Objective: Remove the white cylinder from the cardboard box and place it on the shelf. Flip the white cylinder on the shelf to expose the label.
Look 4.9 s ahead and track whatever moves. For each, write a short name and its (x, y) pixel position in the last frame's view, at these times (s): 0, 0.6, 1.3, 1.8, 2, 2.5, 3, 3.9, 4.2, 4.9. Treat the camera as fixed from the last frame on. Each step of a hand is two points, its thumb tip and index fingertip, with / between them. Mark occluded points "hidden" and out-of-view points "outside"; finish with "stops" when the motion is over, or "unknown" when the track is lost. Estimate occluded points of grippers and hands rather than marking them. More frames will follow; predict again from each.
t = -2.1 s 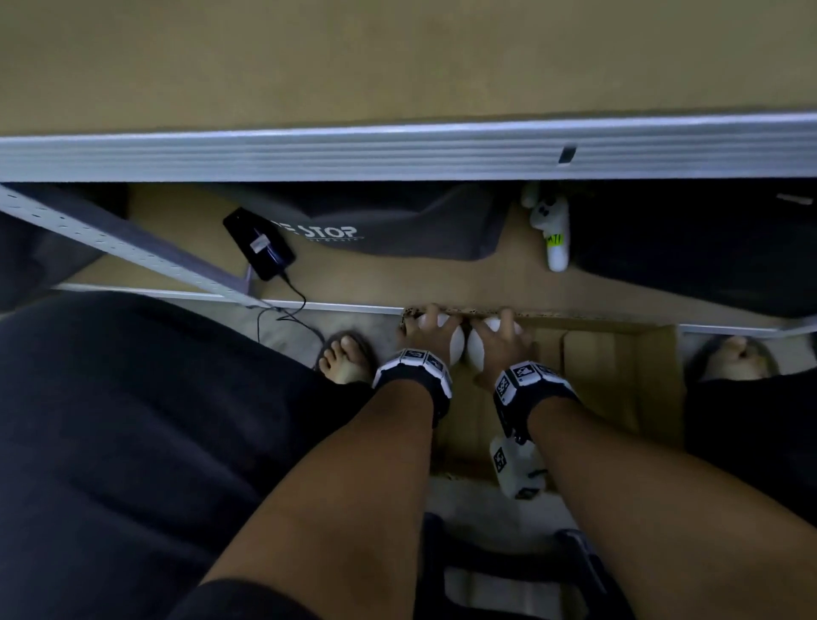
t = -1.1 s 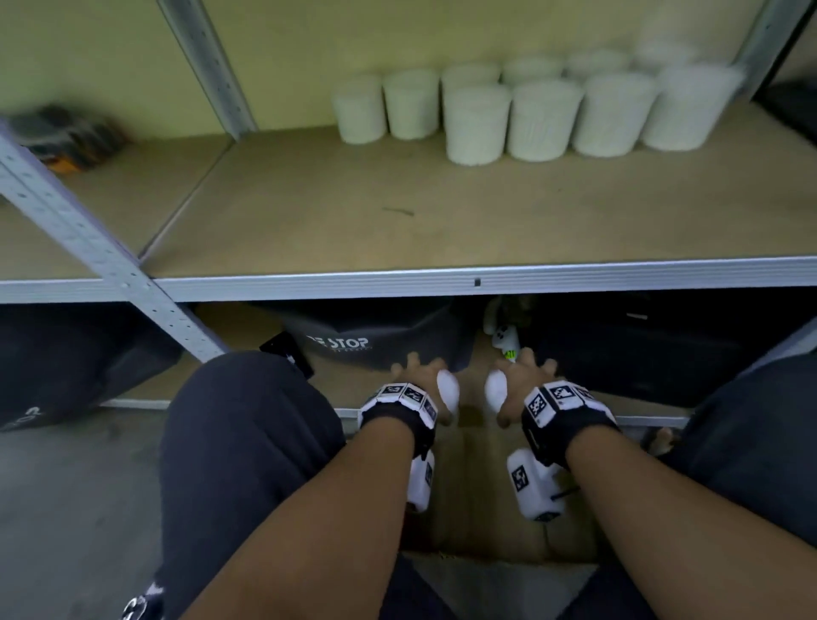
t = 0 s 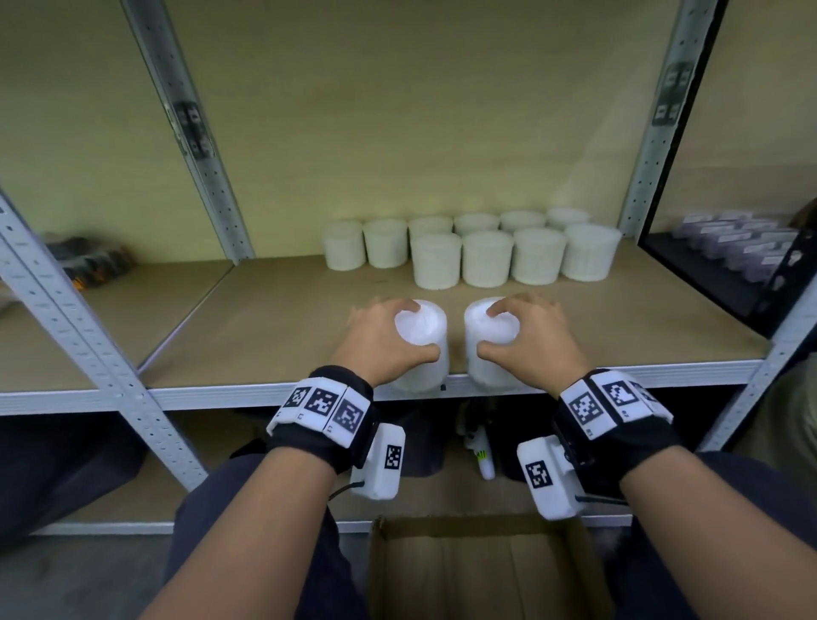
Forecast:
white cylindrical tub: (420, 345) (422, 335) (422, 332) (387, 317) (368, 309) (344, 287) (342, 272) (339, 268) (336, 262) (336, 262)
white cylindrical tub: (493, 343) (481, 331) (477, 327) (438, 310) (416, 298) (387, 276) (381, 263) stops
left hand: (437, 349)/(420, 309) (431, 337)/(419, 297) (410, 321)/(417, 321) (374, 306)/(382, 305) (355, 296)/(363, 295) (331, 274)/(337, 273) (330, 257)/(335, 257) (367, 240)/(362, 225) (470, 218)/(462, 205) (557, 233)/(541, 228)
right hand: (479, 350)/(486, 317) (474, 333)/(481, 297) (494, 318)/(483, 313) (447, 299)/(439, 296) (424, 287)/(416, 284) (391, 264)/(386, 263) (385, 252)/(381, 251) (413, 234)/(407, 232) (505, 218)/(502, 215) (582, 233)/(595, 231)

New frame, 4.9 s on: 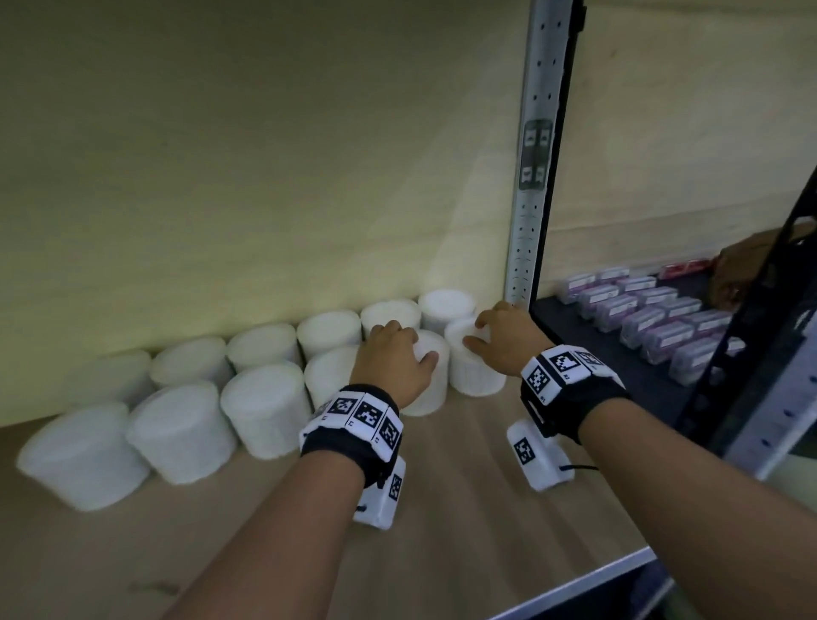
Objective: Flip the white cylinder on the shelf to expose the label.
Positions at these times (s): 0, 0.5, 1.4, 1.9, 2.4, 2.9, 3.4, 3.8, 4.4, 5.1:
left hand: (433, 348)/(414, 335) (433, 350)/(415, 335) (431, 350)/(414, 336) (432, 349)/(414, 335) (431, 349)/(414, 334) (432, 350)/(414, 335) (431, 351)/(414, 336) (432, 350)/(414, 335) (416, 359)/(424, 339) (440, 348)/(417, 337)
right hand: (465, 338)/(480, 327) (474, 342)/(473, 329) (464, 346)/(462, 327) (455, 332)/(484, 321) (468, 338)/(470, 319) (465, 343)/(474, 323) (454, 336)/(485, 324) (475, 340)/(468, 321) stops

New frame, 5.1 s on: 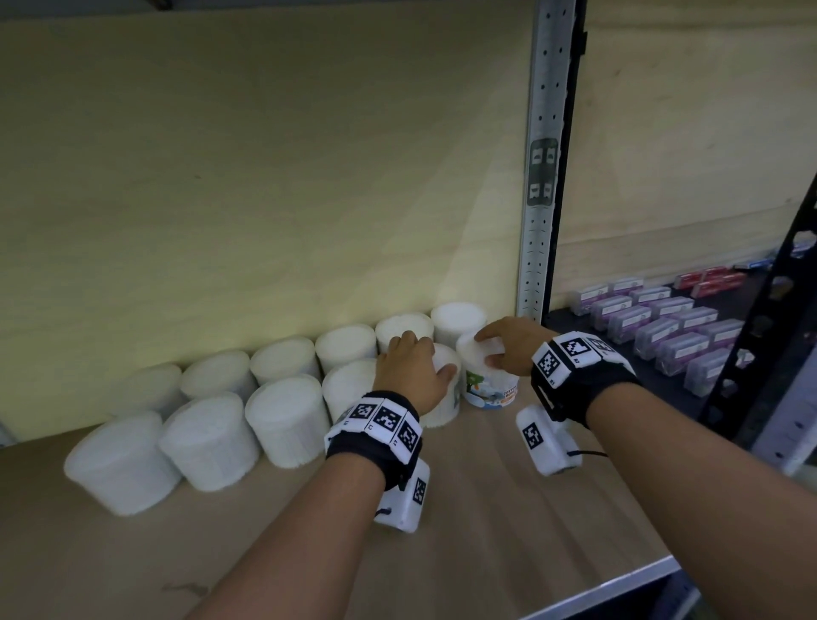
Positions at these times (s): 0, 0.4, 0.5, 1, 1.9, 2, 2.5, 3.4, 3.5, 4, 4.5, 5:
white cylindrical tub: (435, 387) (434, 387) (434, 386) (433, 386) (434, 386) (434, 386) (432, 386) (454, 444) (460, 458) (491, 519) (499, 531) (490, 543)
white cylindrical tub: (488, 372) (488, 371) (489, 371) (489, 372) (490, 372) (489, 372) (489, 373) (522, 425) (533, 439) (586, 506) (604, 527) (578, 512)
left hand: (452, 361)/(430, 350) (437, 364)/(439, 345) (437, 353)/(428, 337) (440, 372)/(436, 348) (443, 365)/(430, 347) (438, 367)/(432, 345) (436, 370)/(434, 347) (469, 430)/(461, 400) (478, 444)/(469, 411) (515, 508)/(505, 466) (528, 524)/(516, 478) (440, 454)/(433, 423)
right hand: (483, 359)/(477, 335) (484, 359)/(478, 333) (484, 358)/(477, 333) (481, 360)/(479, 335) (481, 359)/(478, 334) (481, 359)/(478, 333) (481, 361)/(479, 335) (510, 402)/(510, 365) (519, 414)/(517, 375) (564, 472)/(557, 422) (577, 488)/(569, 437) (534, 448)/(525, 407)

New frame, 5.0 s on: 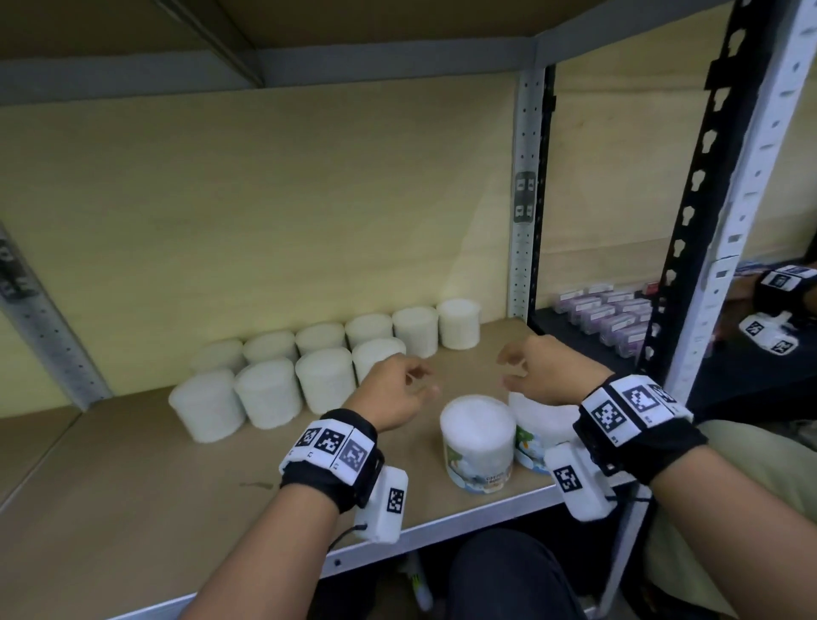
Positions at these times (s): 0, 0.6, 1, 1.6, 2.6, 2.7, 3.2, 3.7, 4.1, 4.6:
left hand: (438, 384)/(434, 368) (329, 354)/(322, 342) (338, 363)/(326, 350) stops
right hand: (502, 381)/(499, 359) (367, 346)/(385, 336) (365, 363)/(384, 349) (379, 351)/(381, 337) (361, 349)/(373, 331) (360, 356)/(379, 339) (372, 353)/(376, 339) (359, 359)/(382, 339) (365, 359)/(376, 339) (361, 350)/(378, 332)

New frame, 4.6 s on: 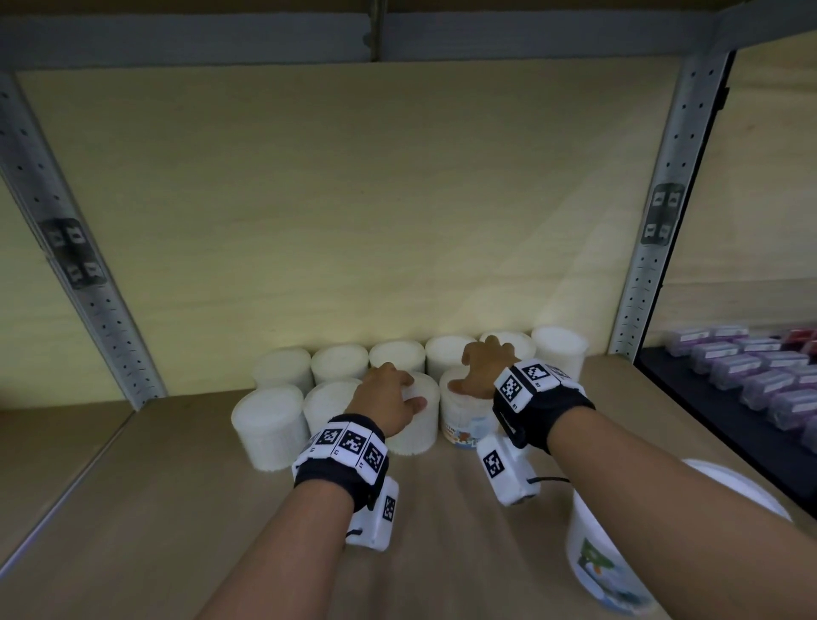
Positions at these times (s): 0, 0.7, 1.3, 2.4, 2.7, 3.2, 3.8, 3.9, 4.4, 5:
left hand: (422, 398)/(407, 378) (422, 397)/(407, 377) (423, 396)/(407, 377) (419, 384)/(408, 365) (428, 391)/(404, 375) (409, 398)/(422, 371) (421, 395)/(410, 374) (414, 397)/(415, 373) (429, 393)/(407, 378) (415, 387)/(413, 367)
right hand: (454, 384)/(470, 361) (469, 401)/(457, 371) (454, 392)/(473, 368) (466, 398)/(464, 368) stops

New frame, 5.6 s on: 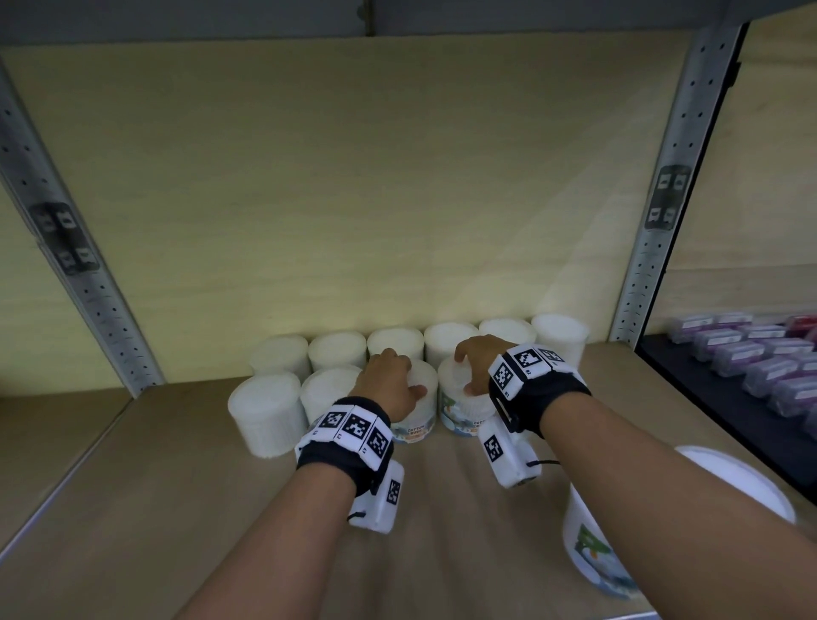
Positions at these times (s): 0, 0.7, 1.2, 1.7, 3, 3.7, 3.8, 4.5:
white cylindrical tub: (325, 391) (325, 391) (325, 391) (325, 391) (325, 391) (325, 391) (325, 391) (331, 409)
white cylindrical tub: (408, 403) (411, 402) (410, 425) (408, 484) (431, 544) (442, 543) stops
white cylindrical tub: (465, 396) (465, 396) (469, 417) (482, 472) (522, 526) (526, 543) stops
left hand: (423, 383)/(405, 363) (423, 389)/(411, 361) (425, 413)/(413, 380) (432, 483)/(416, 436) (433, 519)/(434, 482) (275, 391)/(267, 370) (277, 391)/(267, 369) (283, 396)/(271, 375)
right hand: (465, 384)/(466, 360) (464, 382)/(469, 360) (462, 412)/(471, 386) (470, 482)/(484, 434) (499, 520)/(501, 467) (324, 388)/(352, 375) (320, 386)/(349, 367) (323, 410)/(341, 380)

